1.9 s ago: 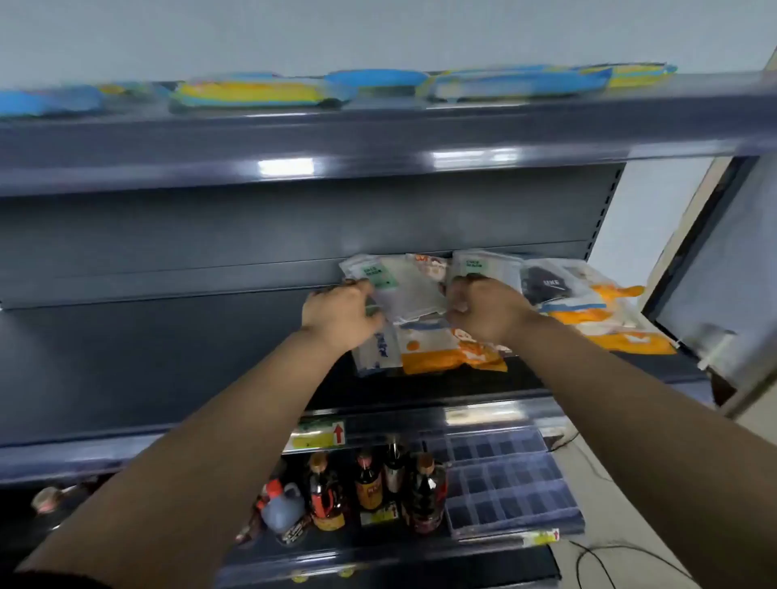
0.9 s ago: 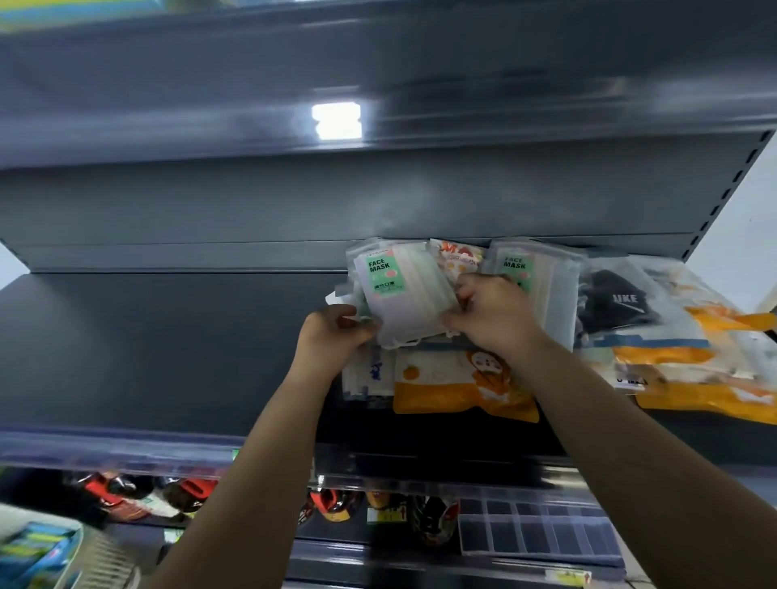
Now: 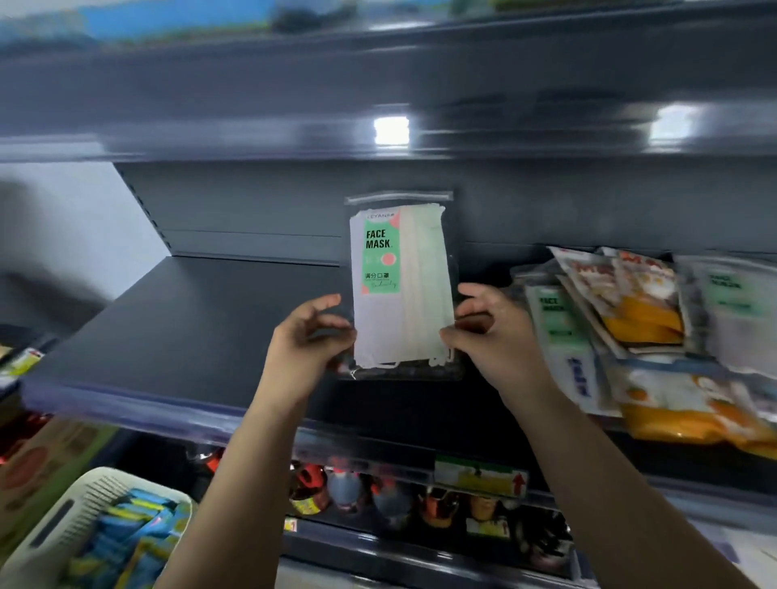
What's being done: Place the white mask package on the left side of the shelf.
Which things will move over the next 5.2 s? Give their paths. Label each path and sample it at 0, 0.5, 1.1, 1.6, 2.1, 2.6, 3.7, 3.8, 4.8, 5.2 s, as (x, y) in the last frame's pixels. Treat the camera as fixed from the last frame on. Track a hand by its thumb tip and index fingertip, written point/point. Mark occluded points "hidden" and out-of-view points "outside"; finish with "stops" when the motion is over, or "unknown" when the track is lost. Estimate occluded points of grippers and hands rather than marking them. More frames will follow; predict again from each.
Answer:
white face mask package with green label: (401, 285) (266, 315) (184, 311) (164, 319) (161, 312) stops
white face mask package with green label: (736, 313) (736, 313) (736, 313) (736, 313) (736, 313) (736, 313) (742, 318) (738, 320) (680, 339) (610, 319)
left hand: (351, 336)/(345, 301) (196, 356)/(197, 325) (115, 343)/(119, 318) (99, 341)/(106, 323) (179, 314)/(193, 279) (416, 366)/(431, 316) (751, 342)/(721, 305) (751, 337)/(721, 305) (743, 397)/(709, 365) (669, 397)/(661, 368)
right hand: (441, 330)/(451, 284) (276, 359)/(298, 315) (179, 345)/(205, 309) (155, 345)/(180, 313) (221, 333)/(248, 310) (472, 399)/(503, 364) outside outside outside (750, 372)/(752, 329)

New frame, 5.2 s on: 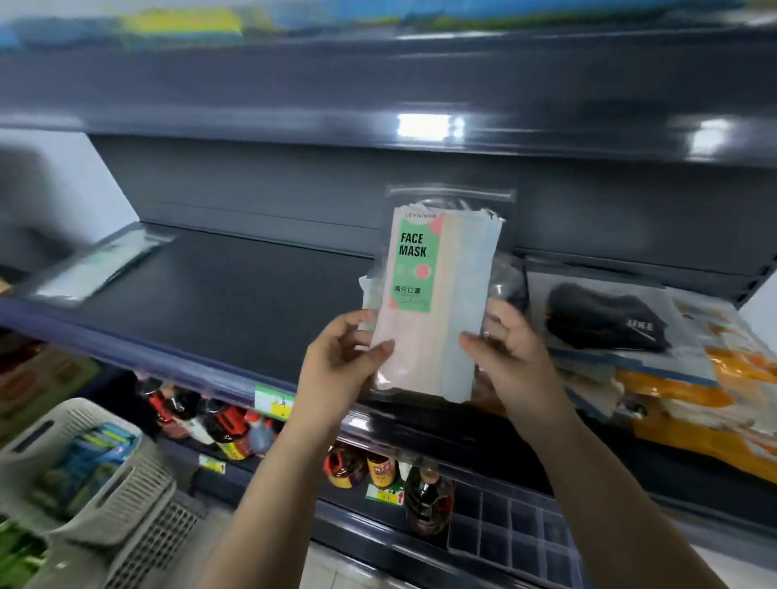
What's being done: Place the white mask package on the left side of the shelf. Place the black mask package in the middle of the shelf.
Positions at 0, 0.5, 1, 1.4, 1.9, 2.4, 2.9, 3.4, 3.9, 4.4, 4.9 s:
white face mask package with green label: (437, 299) (193, 307) (58, 305) (60, 275) (91, 261) (94, 261) stops
left hand: (390, 345)/(382, 320) (129, 347)/(115, 326) outside outside (34, 267)/(41, 259) (53, 266)/(64, 247) (123, 272)/(145, 246) (233, 309)/(262, 267) (409, 378)/(437, 324) (548, 365)/(549, 316) (574, 335)/(545, 294)
right hand: (458, 333)/(464, 300) (200, 352)/(213, 304) (58, 339)/(74, 294) (66, 304)/(93, 267) (67, 287)/(125, 255) (76, 275)/(118, 256) (124, 285)/(155, 264) (233, 326)/(270, 301) (414, 411)/(462, 367) (592, 413)/(632, 373) (668, 349)/(703, 330)

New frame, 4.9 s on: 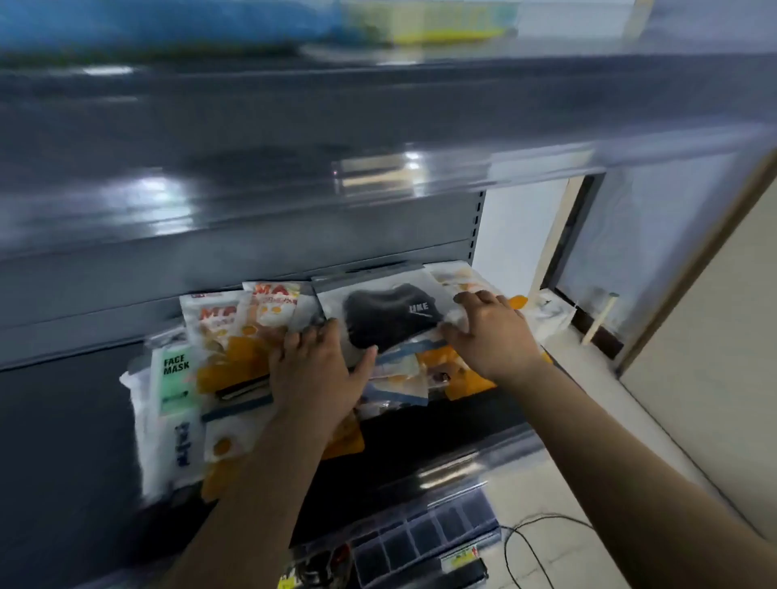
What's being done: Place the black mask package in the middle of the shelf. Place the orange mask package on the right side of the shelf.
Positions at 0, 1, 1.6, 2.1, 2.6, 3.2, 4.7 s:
black mask package: (388, 313) (285, 328) outside outside outside outside outside
white face mask package with green label: hidden hidden hidden hidden hidden outside (355, 336)
left hand: (373, 342)/(337, 312) (278, 420)/(238, 378) outside outside outside outside (360, 366)/(342, 339)
right hand: (441, 321)/(455, 295) (362, 374)/(369, 303) outside outside outside outside (413, 362)/(444, 336)

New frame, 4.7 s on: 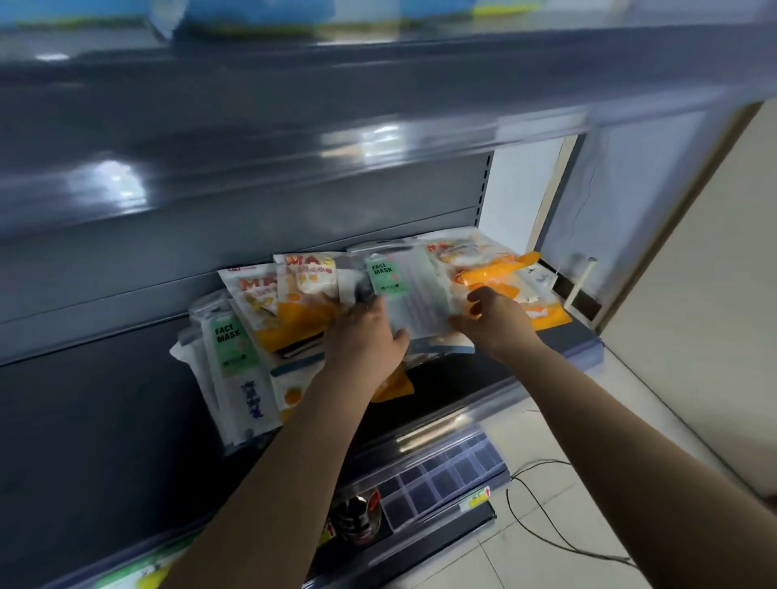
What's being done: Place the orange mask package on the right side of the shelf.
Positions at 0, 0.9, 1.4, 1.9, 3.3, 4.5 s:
white face mask package with green label: (407, 289) (305, 280) (357, 260) (422, 237) (389, 303) outside
orange cartoon mask package: (480, 259) (480, 259) (466, 256) (476, 259) (426, 224) (82, 431)
orange cartoon mask package: (486, 289) (426, 290) (451, 292) stops
left hand: (404, 320)/(381, 299) (281, 319)/(254, 290) (327, 297)/(303, 269) (388, 268)/(364, 242) (334, 355)/(302, 342) outside
right hand: (448, 314)/(470, 291) (443, 314)/(453, 295) (483, 276)/(497, 256) (512, 257)/(525, 240) (500, 258)/(506, 229) (23, 456)/(59, 369)

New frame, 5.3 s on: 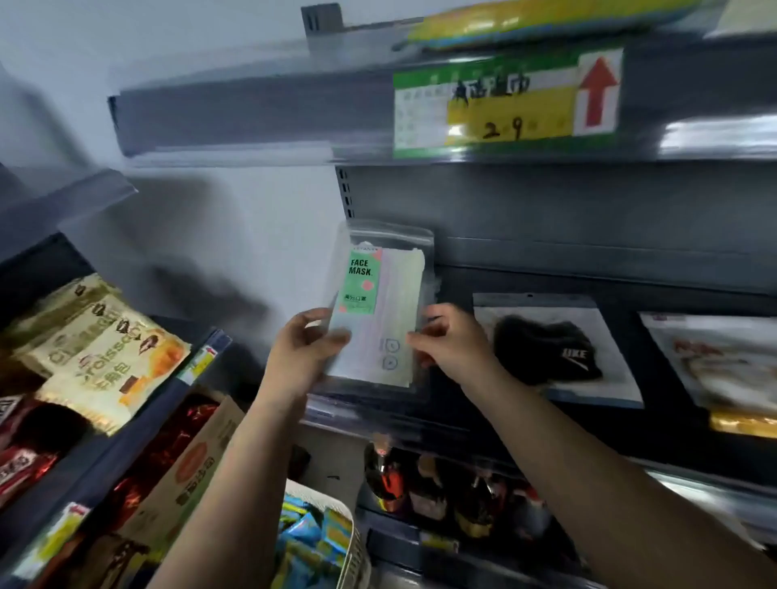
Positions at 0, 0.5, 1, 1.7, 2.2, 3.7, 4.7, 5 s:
white face mask package with green label: (376, 312) (395, 323) (381, 316) stops
left hand: (349, 336)/(340, 317) (374, 326)/(359, 289) (717, 361)/(711, 298) outside outside outside outside outside
right hand: (405, 336)/(419, 314) (428, 331)/(443, 297) outside outside outside outside outside outside

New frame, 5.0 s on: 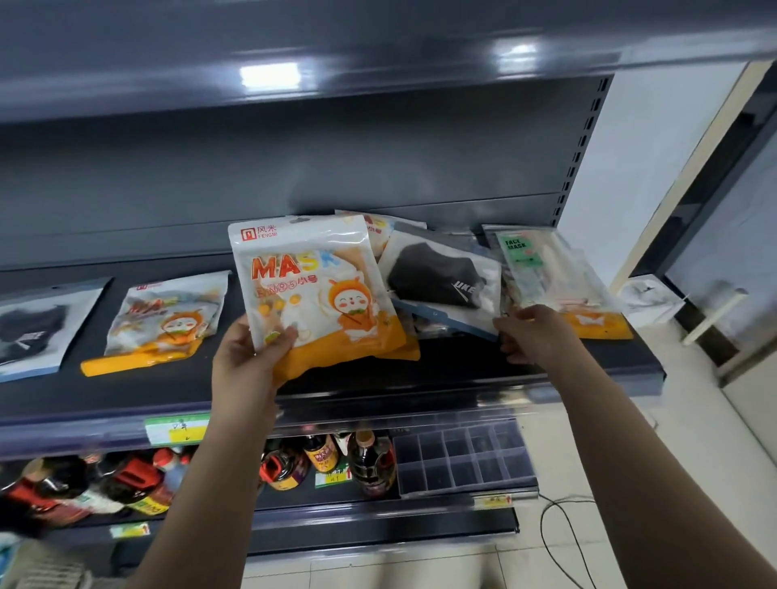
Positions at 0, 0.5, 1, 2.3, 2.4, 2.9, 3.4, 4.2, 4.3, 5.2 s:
orange cartoon mask package: (316, 295) (317, 290) (262, 300) (13, 359) (46, 334) (148, 318) (160, 320) stops
black mask package: (439, 278) (444, 270) (432, 266) (247, 266) (239, 262) (182, 223) (82, 242) outside outside outside
left hand: (293, 329)/(280, 306) (293, 323)/(280, 304) (231, 338)/(218, 316) outside outside (109, 320)/(97, 320) outside/(17, 301) outside outside (86, 308)/(101, 272)
right hand: (492, 322)/(503, 325) (486, 286)/(489, 282) (461, 283)/(462, 286) (302, 279)/(309, 277) (287, 294)/(303, 270) (245, 248)/(245, 230) (136, 256)/(150, 236) outside/(45, 312) (2, 337)/(55, 315) (88, 327)/(116, 290)

